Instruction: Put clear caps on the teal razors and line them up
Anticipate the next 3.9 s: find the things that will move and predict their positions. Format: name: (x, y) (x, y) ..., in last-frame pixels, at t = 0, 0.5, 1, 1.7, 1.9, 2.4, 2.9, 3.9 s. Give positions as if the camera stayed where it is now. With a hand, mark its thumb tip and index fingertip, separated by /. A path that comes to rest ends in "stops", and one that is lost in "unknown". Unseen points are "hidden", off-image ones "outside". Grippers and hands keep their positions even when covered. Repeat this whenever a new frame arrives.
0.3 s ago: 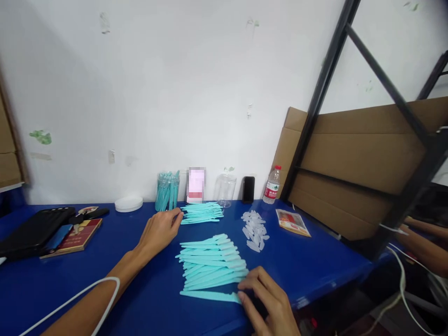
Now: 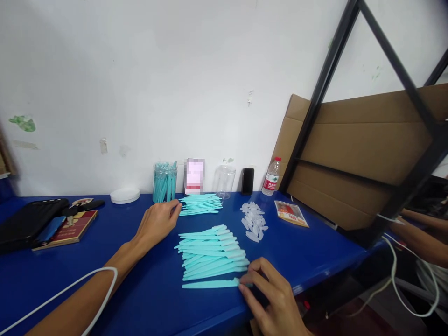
clear razor cap: hidden hidden hidden (235, 201) (226, 188) (226, 199) (224, 201) (222, 203)
left hand: (180, 206)/(177, 215) (182, 205)/(177, 215) (185, 215)/(192, 210) (188, 213)/(189, 215) (188, 210)/(188, 215) (187, 204)/(184, 209) stops
right hand: (248, 285)/(243, 287) (248, 276)/(242, 277) (256, 235)/(253, 232) (240, 203)/(239, 206) (229, 191)/(226, 193) (227, 198)/(225, 200) (225, 202)/(223, 203) (225, 204)/(223, 204)

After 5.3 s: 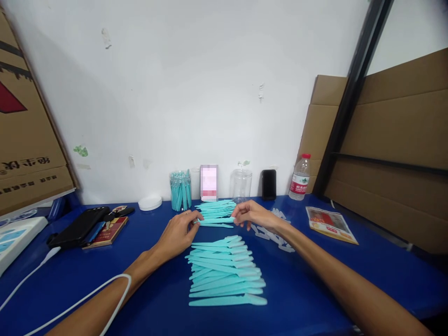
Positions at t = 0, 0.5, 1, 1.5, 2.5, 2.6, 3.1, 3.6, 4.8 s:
teal razor: (217, 220) (218, 233) (220, 231) (219, 229) (216, 239) stops
clear razor cap: (232, 219) (233, 231) (235, 228) (233, 226) (234, 236) stops
left hand: (199, 222)/(203, 223) (195, 234)/(202, 234) (198, 233)/(202, 235) (197, 233)/(202, 236) (199, 229)/(203, 235) (200, 226)/(203, 230) (199, 222)/(205, 220) (203, 221)/(204, 225) (200, 220)/(201, 227)
right hand: (236, 223)/(233, 221) (233, 230)/(230, 230) (234, 226)/(230, 227) (235, 227)/(231, 226) (233, 221)/(231, 225) (234, 221)/(233, 224) (231, 225)/(231, 226) (227, 217)/(227, 218) (241, 205)/(241, 211)

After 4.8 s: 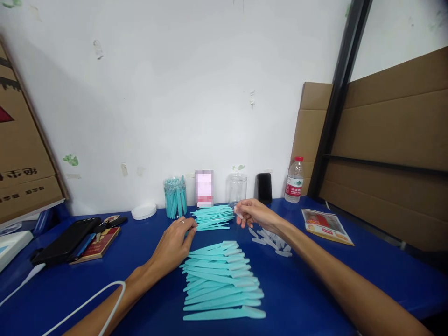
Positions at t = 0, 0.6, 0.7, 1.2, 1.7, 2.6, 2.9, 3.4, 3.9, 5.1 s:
teal razor: (212, 227) (212, 227) (211, 227) (211, 230) (209, 228) (211, 242) stops
clear razor cap: (238, 214) (228, 220) (227, 222) (223, 226) (225, 227) (227, 237) stops
clear razor cap: hidden hidden hidden hidden hidden hidden hidden hidden (253, 231) (239, 207)
left hand: (195, 228)/(196, 235) (196, 228)/(196, 235) (196, 228)/(197, 235) (200, 232)/(201, 240) (198, 225)/(202, 224) (192, 240)/(194, 247) (195, 239)/(193, 249) (187, 232)/(201, 227) (195, 235)/(198, 235) (193, 228)/(195, 232)
right hand: (236, 210)/(237, 217) (227, 222)/(227, 224) (226, 223)/(227, 225) (219, 229)/(220, 231) (223, 230)/(223, 231) (227, 233)/(224, 236) (228, 230)/(225, 233) (233, 227)/(226, 228) (260, 238)/(258, 238) (239, 212)/(238, 213)

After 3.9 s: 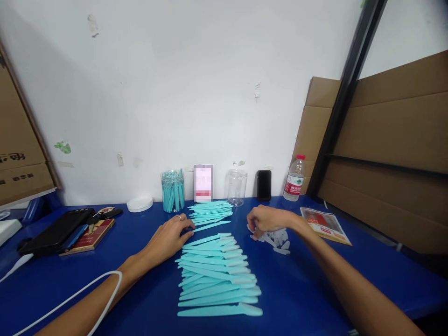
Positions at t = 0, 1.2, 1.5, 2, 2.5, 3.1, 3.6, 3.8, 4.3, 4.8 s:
teal razor: (211, 225) (208, 220) (209, 220) (208, 219) (209, 222) (209, 234) (206, 240) stops
clear razor cap: (251, 228) (237, 203) (233, 206) (233, 204) (226, 216) (225, 230) (225, 235) stops
left hand: (192, 230)/(194, 230) (190, 223)/(191, 227) (191, 223)/(192, 227) (192, 223)/(192, 227) (195, 226)/(195, 231) (193, 236)/(193, 239) (193, 233)/(192, 237) (190, 228)/(195, 224) (188, 228)/(195, 223) (185, 228)/(188, 231)
right hand: (258, 235)/(256, 235) (237, 208)/(236, 209) (234, 208)/(231, 209) (233, 209)/(233, 206) (226, 218)/(226, 215) (226, 230)/(224, 229) (229, 225)/(228, 227) (239, 215)/(237, 216) (248, 227)/(246, 225) (250, 228)/(244, 229)

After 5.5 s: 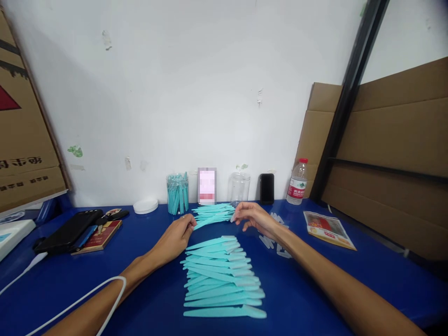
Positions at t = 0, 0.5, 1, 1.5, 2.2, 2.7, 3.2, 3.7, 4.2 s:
teal razor: (210, 222) (211, 222) (214, 225) (211, 222) (212, 223) (209, 242) stops
clear razor cap: (233, 217) (231, 215) (229, 220) (229, 220) (231, 225) (229, 238) stops
left hand: (194, 226)/(195, 229) (194, 227)/(195, 230) (200, 228)/(201, 234) (199, 223)/(200, 218) (185, 222)/(191, 222) (191, 226)/(197, 231) (189, 227)/(199, 225) (192, 227)/(192, 225) (193, 225)/(190, 227)
right hand: (236, 216)/(238, 216) (232, 218)/(231, 217) (227, 222)/(228, 221) (227, 222)/(227, 222) (235, 228)/(233, 228) (226, 237)/(225, 237) (236, 219)/(233, 221) (261, 224)/(263, 224) (264, 230)/(263, 230)

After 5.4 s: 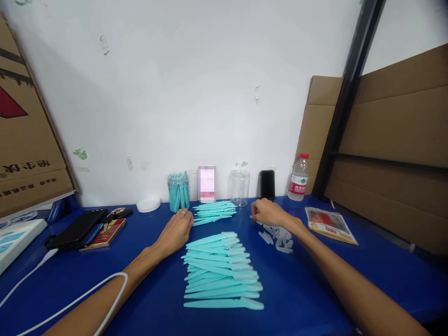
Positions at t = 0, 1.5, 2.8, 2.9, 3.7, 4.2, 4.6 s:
teal razor: (207, 221) (203, 212) (205, 212) (205, 213) (211, 218) (210, 245) (210, 246)
clear razor cap: (253, 216) (230, 208) (227, 210) (227, 211) (230, 217) (231, 242) (230, 243)
left hand: (195, 221)/(193, 225) (178, 214)/(182, 215) (180, 213)/(182, 217) (182, 214)/(184, 218) (192, 218)/(194, 224) (186, 217)/(191, 212) (189, 224)/(193, 221)
right hand: (255, 218)/(255, 218) (231, 208)/(229, 206) (228, 212)/(228, 211) (227, 214)/(227, 212) (231, 221)/(228, 219) (231, 246)/(230, 244) (229, 244)/(229, 240)

